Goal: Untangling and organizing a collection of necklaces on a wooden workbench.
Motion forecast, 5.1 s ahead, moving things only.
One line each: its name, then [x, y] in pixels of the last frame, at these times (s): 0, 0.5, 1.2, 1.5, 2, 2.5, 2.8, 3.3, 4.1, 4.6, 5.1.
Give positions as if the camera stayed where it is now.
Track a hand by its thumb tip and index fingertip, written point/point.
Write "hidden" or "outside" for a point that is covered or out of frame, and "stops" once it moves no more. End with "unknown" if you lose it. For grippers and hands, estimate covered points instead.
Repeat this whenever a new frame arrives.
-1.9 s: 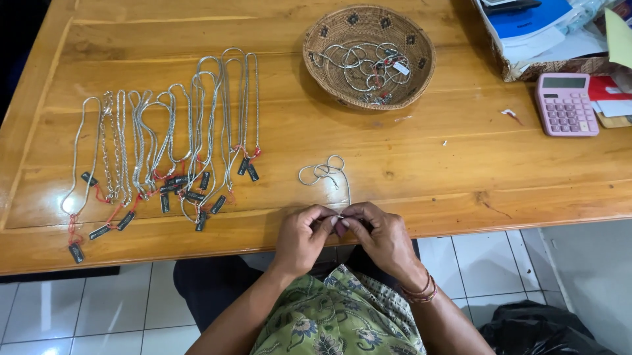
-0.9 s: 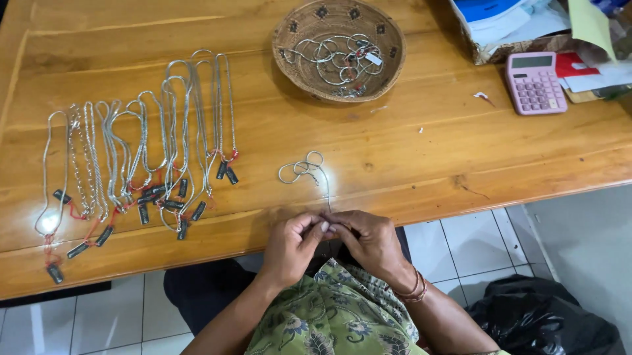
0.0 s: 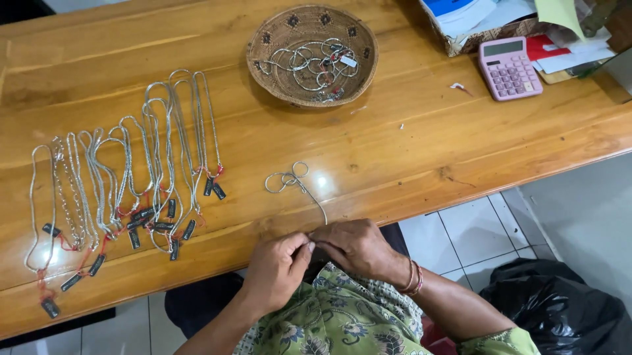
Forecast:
silver chain necklace with tag: [300, 187] [295, 187] [293, 186] [290, 199] [281, 200] [283, 188] [280, 191] [283, 241] [294, 237] [301, 236] [300, 237]
small maroon polishing cloth: hidden [314, 217] [306, 240] [348, 180] [375, 165] stops
left hand: [312, 246]/[307, 259] [292, 234]/[290, 250] [298, 240]/[294, 254] [262, 229]/[266, 241] [238, 212]/[243, 219] [189, 189]/[203, 212] [169, 178]/[178, 195] [249, 204]/[253, 201] [269, 212]/[276, 223] stops
right hand: [317, 243]/[312, 238] [322, 224]/[313, 217] [308, 241]/[299, 229] [350, 186]/[341, 182] [304, 199]/[303, 201] [329, 148]/[325, 146] [384, 95]/[384, 96] [288, 183]/[278, 180] [293, 194]/[280, 200] [294, 199]/[288, 194] [288, 210]/[286, 206]

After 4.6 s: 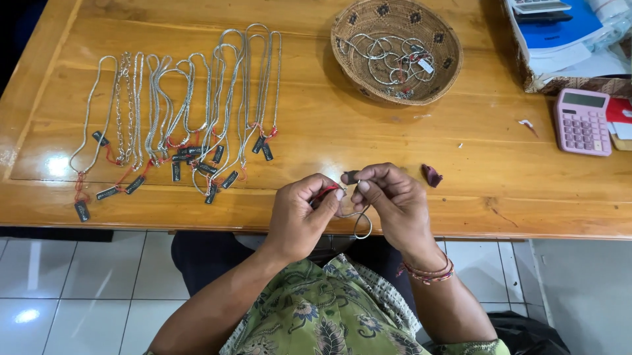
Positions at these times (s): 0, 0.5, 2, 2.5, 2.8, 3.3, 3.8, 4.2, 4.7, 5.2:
silver chain necklace with tag: [359, 219] [358, 220] [353, 220] [350, 220] [354, 219] [347, 206] [350, 210] [349, 214] [351, 219] [353, 192]
left hand: [340, 190]/[343, 205] [339, 188]/[340, 203] [337, 193]/[339, 207] [338, 195]/[340, 206] [343, 200]/[344, 206] [348, 201]/[347, 212] [343, 204]/[341, 215] [344, 208]/[347, 223] [343, 212]/[350, 225] [341, 189]/[348, 201]
right hand: [362, 182]/[356, 175] [351, 191]/[348, 187] [350, 198]/[352, 190] [351, 199]/[351, 191] [356, 202]/[356, 188] [347, 208]/[348, 194] [351, 212]/[349, 204] [352, 214]/[351, 212] [354, 218]/[353, 216] [388, 196]/[373, 171]

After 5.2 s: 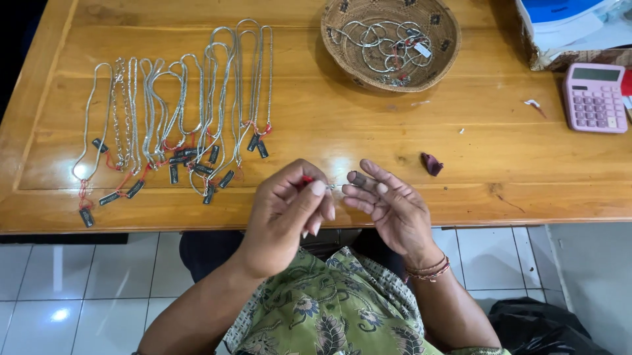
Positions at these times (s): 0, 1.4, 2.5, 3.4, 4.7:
silver chain necklace with tag: [334, 188] [324, 166] [361, 170] [366, 167] [373, 162]
small maroon polishing cloth: [432, 164] hidden hidden [400, 162] [347, 210]
left hand: [321, 186]/[329, 198] [303, 192]/[301, 201] [300, 206]/[306, 200] [315, 205]/[311, 194] [346, 216]/[344, 203]
right hand: [379, 189]/[363, 164] [369, 162]/[367, 157] [419, 140]/[424, 137] [401, 166]/[400, 147] [346, 214]/[344, 207]

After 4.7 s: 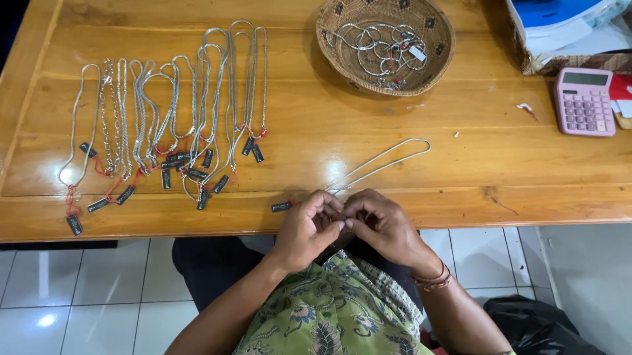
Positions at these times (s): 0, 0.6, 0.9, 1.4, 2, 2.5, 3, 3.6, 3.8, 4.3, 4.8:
silver chain necklace with tag: [373, 167] [373, 167] [373, 167] [373, 167] [369, 171] [364, 171] [369, 169] [368, 169] [358, 176] [363, 181] [366, 179]
small maroon polishing cloth: [345, 216] [338, 213] [343, 216] [347, 211] [434, 150] [428, 140] [320, 200] [336, 193] [375, 172] [409, 165] [387, 175]
left hand: [343, 222]/[342, 209] [328, 208]/[326, 200] [333, 211]/[336, 207] [340, 216]/[344, 212] [316, 209]/[308, 203] [309, 204]/[306, 204] [307, 208]/[302, 209] [307, 211]/[300, 212] stops
right hand: [344, 220]/[342, 213] [343, 224]/[343, 216] [351, 214]/[347, 217] [344, 214]/[342, 201] [433, 154]/[435, 151] [426, 143]/[429, 139] [314, 202]/[312, 196] [332, 194]/[330, 192] [365, 177]/[366, 176] [401, 166]/[400, 162] [378, 175]/[376, 172]

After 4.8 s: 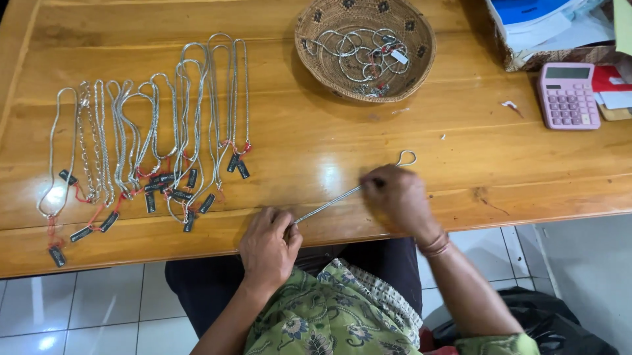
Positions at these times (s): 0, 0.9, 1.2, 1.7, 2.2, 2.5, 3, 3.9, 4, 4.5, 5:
silver chain necklace with tag: [352, 191] [347, 196] [349, 198] [348, 193] [345, 185] [337, 187] [338, 189] [331, 197] [334, 192] [339, 192] [341, 188]
small maroon polishing cloth: [374, 183] [398, 155] [403, 153] [412, 149] [371, 178] [344, 197] [363, 180] [370, 173] [371, 172] [370, 177] [417, 145]
left hand: [294, 227]/[288, 231] [291, 232]/[287, 231] [290, 232]/[284, 231] [289, 232]/[283, 232] [289, 229]/[286, 228] [288, 226]/[283, 232] [287, 229]/[283, 234] [280, 234]/[279, 237] [281, 233]/[279, 238] [281, 234]/[279, 239] [289, 239]/[279, 234]
right hand: [365, 184]/[363, 181] [403, 159]/[398, 153] [417, 178]/[418, 171] [414, 147]/[410, 148] [315, 213]/[312, 209] [332, 201]/[329, 197] [356, 185]/[349, 182] [341, 188]/[339, 194] [365, 169]/[363, 173] [364, 170]/[363, 176] [415, 143]/[406, 138]

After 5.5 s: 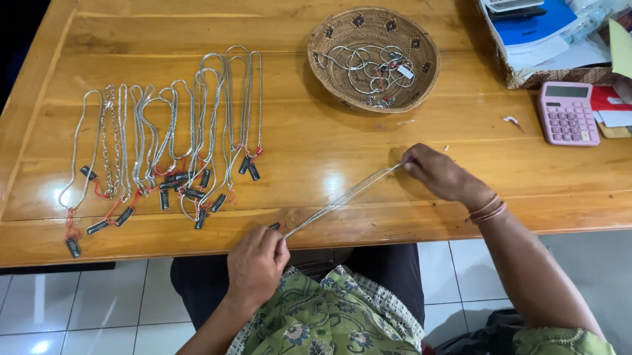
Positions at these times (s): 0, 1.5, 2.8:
silver chain necklace with tag: [343, 199] [319, 209] [267, 116]
left hand: [281, 241]/[277, 246] [268, 243]/[262, 250] [271, 177]/[260, 160]
right hand: [406, 166]/[407, 168] [371, 166]/[368, 166] [277, 65]/[276, 64]

